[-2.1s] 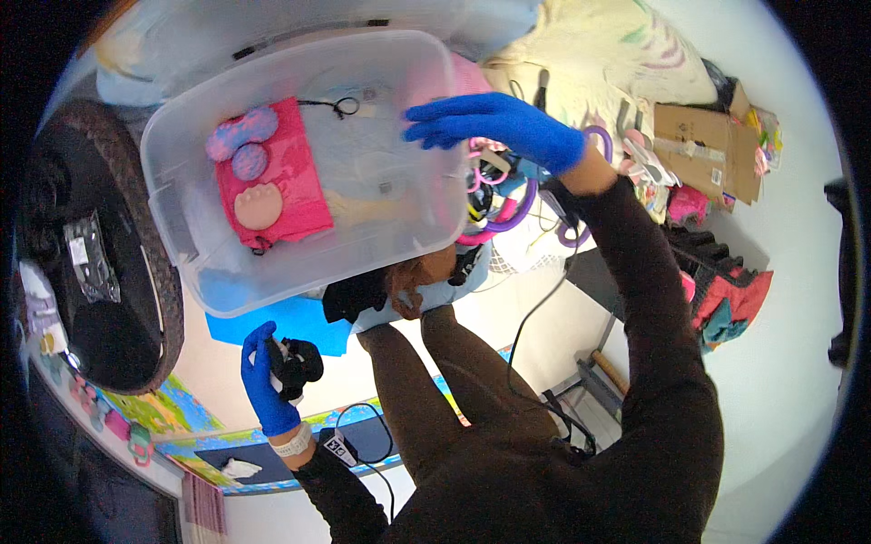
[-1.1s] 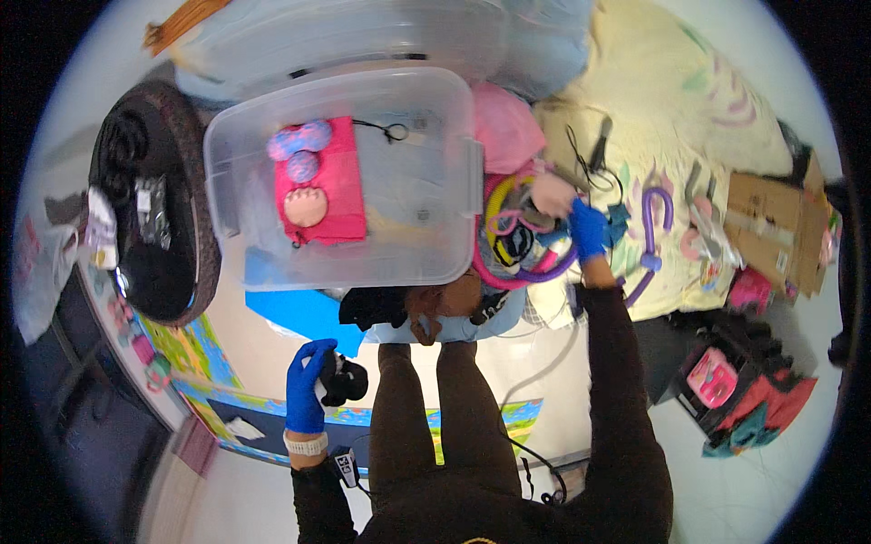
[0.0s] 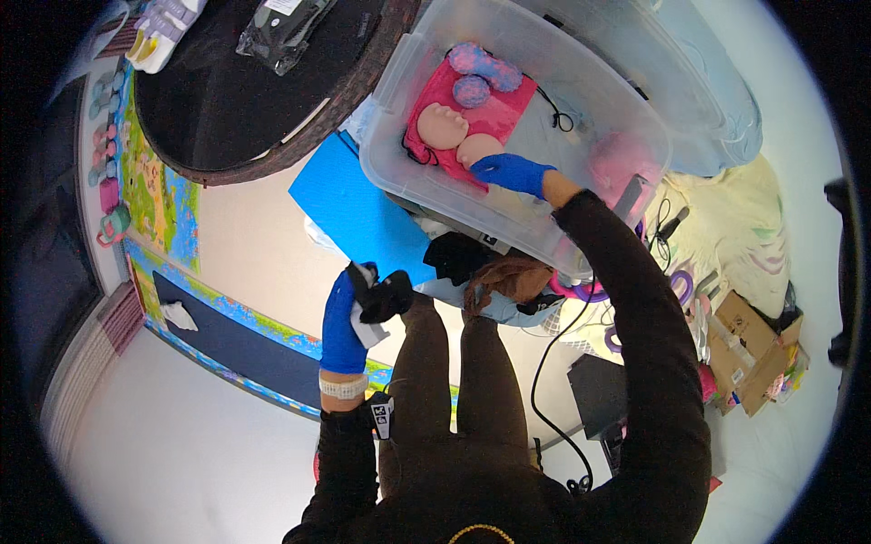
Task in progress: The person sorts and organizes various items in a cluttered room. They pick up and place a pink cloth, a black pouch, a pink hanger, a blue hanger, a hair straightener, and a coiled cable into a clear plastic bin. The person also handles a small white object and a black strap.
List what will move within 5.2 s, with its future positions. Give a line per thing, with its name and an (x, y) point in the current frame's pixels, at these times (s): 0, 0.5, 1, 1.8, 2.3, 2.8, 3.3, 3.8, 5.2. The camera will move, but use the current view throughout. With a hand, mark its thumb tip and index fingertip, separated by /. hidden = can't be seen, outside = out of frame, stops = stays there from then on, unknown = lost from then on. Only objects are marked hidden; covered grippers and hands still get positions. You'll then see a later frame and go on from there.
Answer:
pink toe-shaped pad: (479, 152) (481, 156) (481, 156) (481, 156) (481, 156) (481, 156) (484, 148) (454, 132) (207, 111)
pink toe-shaped pad: (441, 126) (441, 126) (441, 126) (441, 126) (441, 126) (441, 126) (441, 126) hidden (226, 118)
black socks: (386, 295) (458, 271) (508, 307) (382, 231) (341, 155) (302, 80) stops
small white socks: (366, 324) (418, 335) (400, 341) (339, 289) (259, 190) (271, 114) (260, 117) stops
left hand: (347, 282)/(366, 268) (416, 279)/(435, 263) (394, 295)/(407, 285) (320, 274)/(339, 258) (261, 183)/(257, 165) (269, 110)/(256, 91) (278, 316)/(276, 301) (276, 325)/(277, 312) (203, 129)/(205, 123)
right hand: (479, 181)/(472, 176) (452, 283)/(443, 255) (501, 299)/(502, 293) (396, 232)/(399, 208) (399, 230)/(391, 223) (510, 204)/(498, 192) (467, 165)/(472, 164) (471, 134)/(484, 149) (217, 101)/(232, 79)

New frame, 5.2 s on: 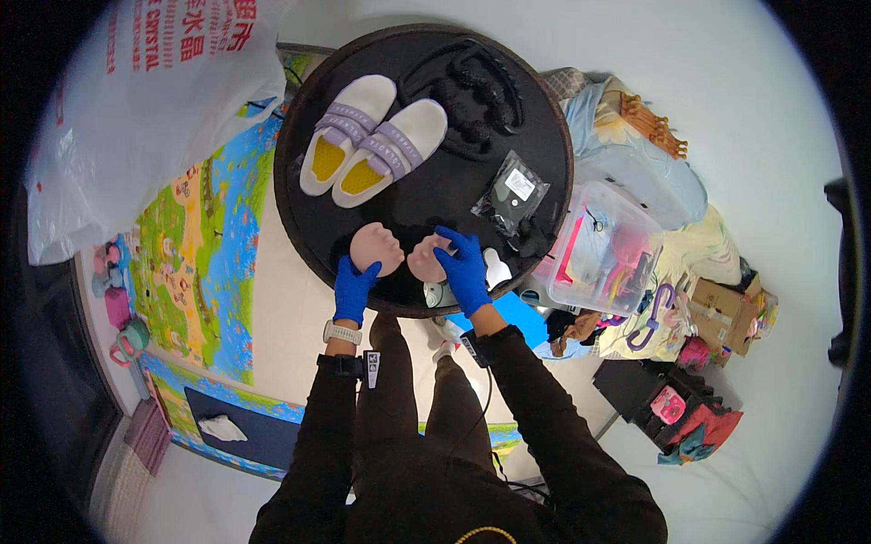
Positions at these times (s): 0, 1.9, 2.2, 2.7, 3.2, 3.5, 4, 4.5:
black fabric sleeve: (561, 328) (561, 328) (561, 328) (566, 338) (606, 379) (588, 387) (557, 400) (572, 399)
left hand: (377, 265)/(361, 255) (528, 356)/(524, 350) (529, 345)/(522, 331) (565, 352)/(559, 335) (605, 397)/(595, 371) (583, 406)/(578, 383) (554, 407)/(555, 393) (565, 406)/(565, 389)
right hand: (438, 250)/(442, 229) (564, 369)/(558, 367) (563, 357)/(560, 354) (572, 359)/(564, 352) (620, 371)/(617, 359) (613, 369)/(604, 363) (573, 386)/(565, 379) (592, 397)/(597, 375)

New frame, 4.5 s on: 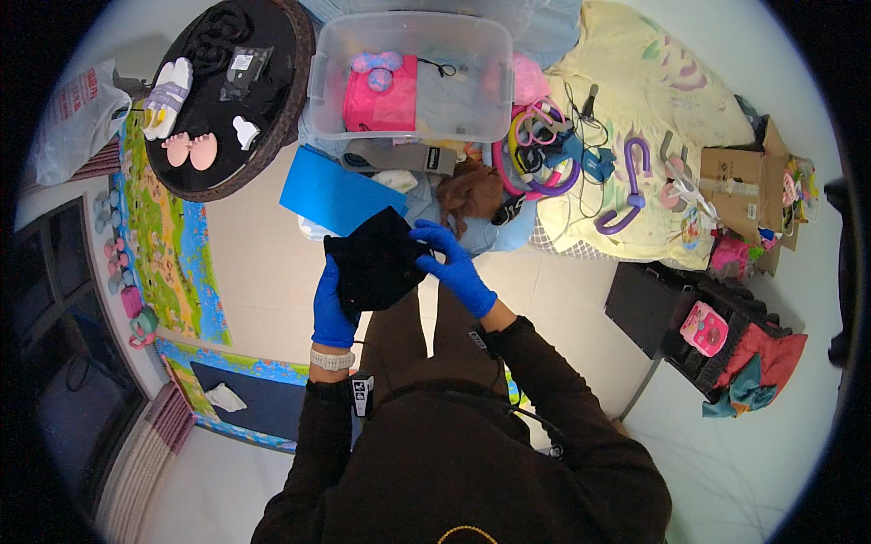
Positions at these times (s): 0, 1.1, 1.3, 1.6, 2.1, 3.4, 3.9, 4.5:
black fabric sleeve: (377, 261) (397, 272) (396, 268) (406, 262) (451, 271) (428, 272) (470, 206) (473, 201)
blue folded mat: (338, 194) (338, 194) (338, 194) (338, 194) (338, 194) (338, 194) (342, 204) (342, 226)
left hand: (332, 259)/(355, 243) (328, 261)/(322, 256) (328, 254)/(326, 254) (342, 255)/(342, 254) (388, 254)/(380, 257) (369, 271)/(366, 269) (366, 254)/(352, 260) (356, 282)/(351, 274)
right hand: (419, 258)/(423, 223) (461, 246)/(461, 246) (459, 244)/(460, 248) (465, 246)/(466, 242) (504, 259)/(507, 247) (482, 264)/(481, 241) (515, 214)/(519, 202) (406, 214)/(409, 204)

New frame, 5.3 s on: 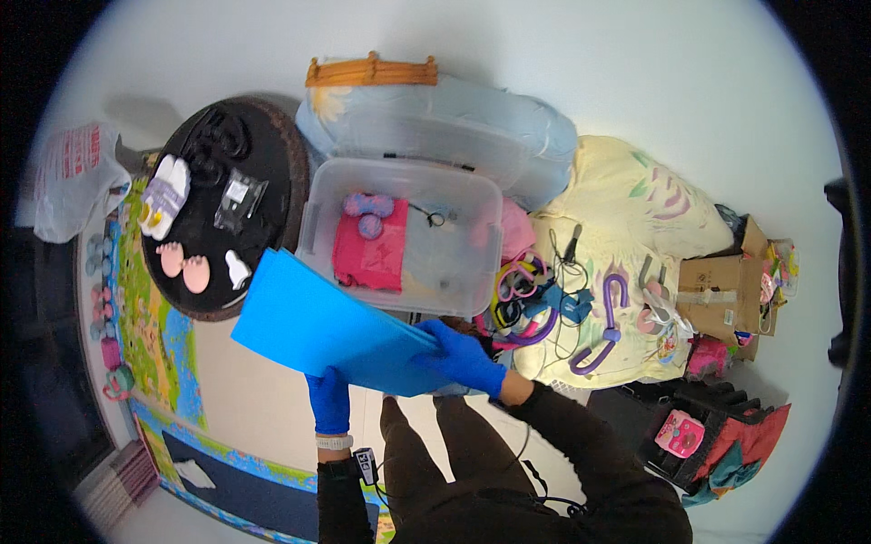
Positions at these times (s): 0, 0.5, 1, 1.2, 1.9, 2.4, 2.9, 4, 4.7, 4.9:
blue folded mat: (343, 330) (532, 69) (526, 69) (529, 69) (540, 105) (529, 83) stops
pink figure-eight resistance band: (519, 280) (519, 280) (519, 280) (519, 280) (519, 280) (519, 280) (518, 276) (501, 333) (276, 471) (269, 498)
left hand: (334, 367)/(317, 345) (345, 387)/(345, 376) (356, 400)/(357, 391) (357, 399)/(358, 390) (363, 400)/(365, 393) (359, 404)/(360, 397) (366, 398)/(367, 392) (477, 377)/(470, 358) (315, 525)/(296, 523) (276, 530)/(275, 528)
right hand: (420, 360)/(421, 329) (593, 84)/(593, 70) (575, 68)/(567, 51) (579, 65)/(568, 47) (577, 92)/(576, 63) (541, 228)/(541, 221) (501, 290)/(513, 270) (531, 346)/(511, 324) (341, 501)/(326, 473) (285, 511)/(278, 495)

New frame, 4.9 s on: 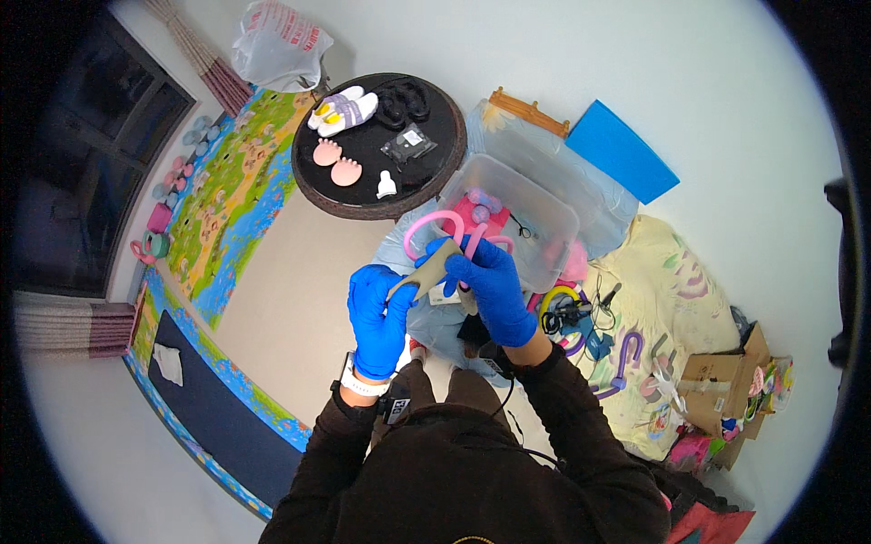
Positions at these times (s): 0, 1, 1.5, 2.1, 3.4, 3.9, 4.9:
pink figure-eight resistance band: (452, 242) (416, 290) (432, 292) (427, 312) (412, 278) (427, 268) (402, 287)
left hand: (412, 289)/(407, 291) (251, 277)/(268, 258) (271, 278)/(305, 258) (332, 309)/(352, 273) (279, 280)/(376, 249) unknown
right hand: (452, 259)/(444, 255) (537, 258)/(521, 262) (556, 275)/(532, 260) (522, 286)/(504, 278) (545, 236)/(481, 254) (545, 235)/(481, 254) (480, 281)/(461, 277)

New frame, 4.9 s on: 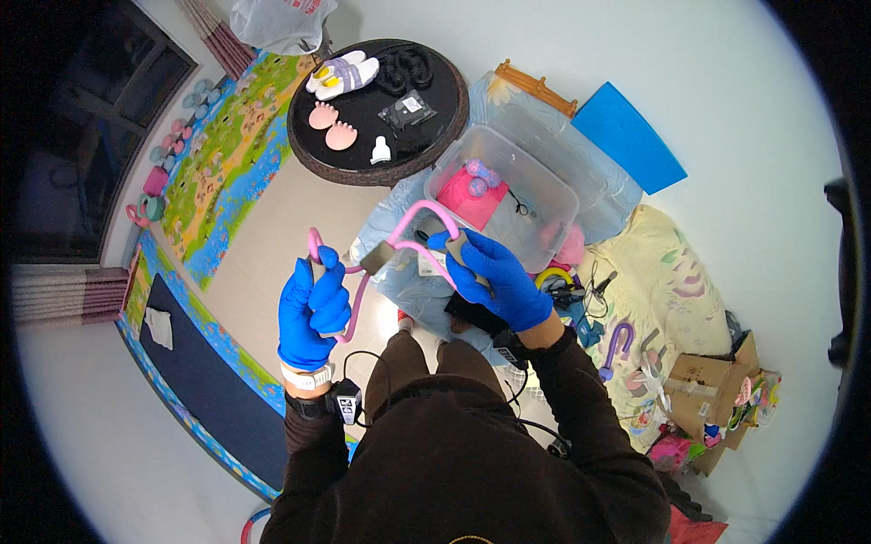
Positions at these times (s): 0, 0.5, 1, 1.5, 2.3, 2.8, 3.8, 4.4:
pink figure-eight resistance band: (377, 257) (360, 257) (362, 267) (355, 253) (331, 256) (327, 279) (335, 277) (357, 262)
left hand: (298, 263)/(323, 260) (308, 271)/(327, 245) (315, 273)/(347, 253) (331, 268)/(343, 239) (269, 275)/(316, 284) (241, 283)/(296, 241) (240, 283)/(306, 238) (292, 267)/(318, 246)
right hand: (463, 256)/(444, 251) (429, 267)/(415, 253) (423, 265)/(407, 257) (417, 255)/(400, 254) (397, 217)/(368, 259) (408, 195)/(335, 231) (414, 198)/(345, 224) (334, 269)/(324, 251)

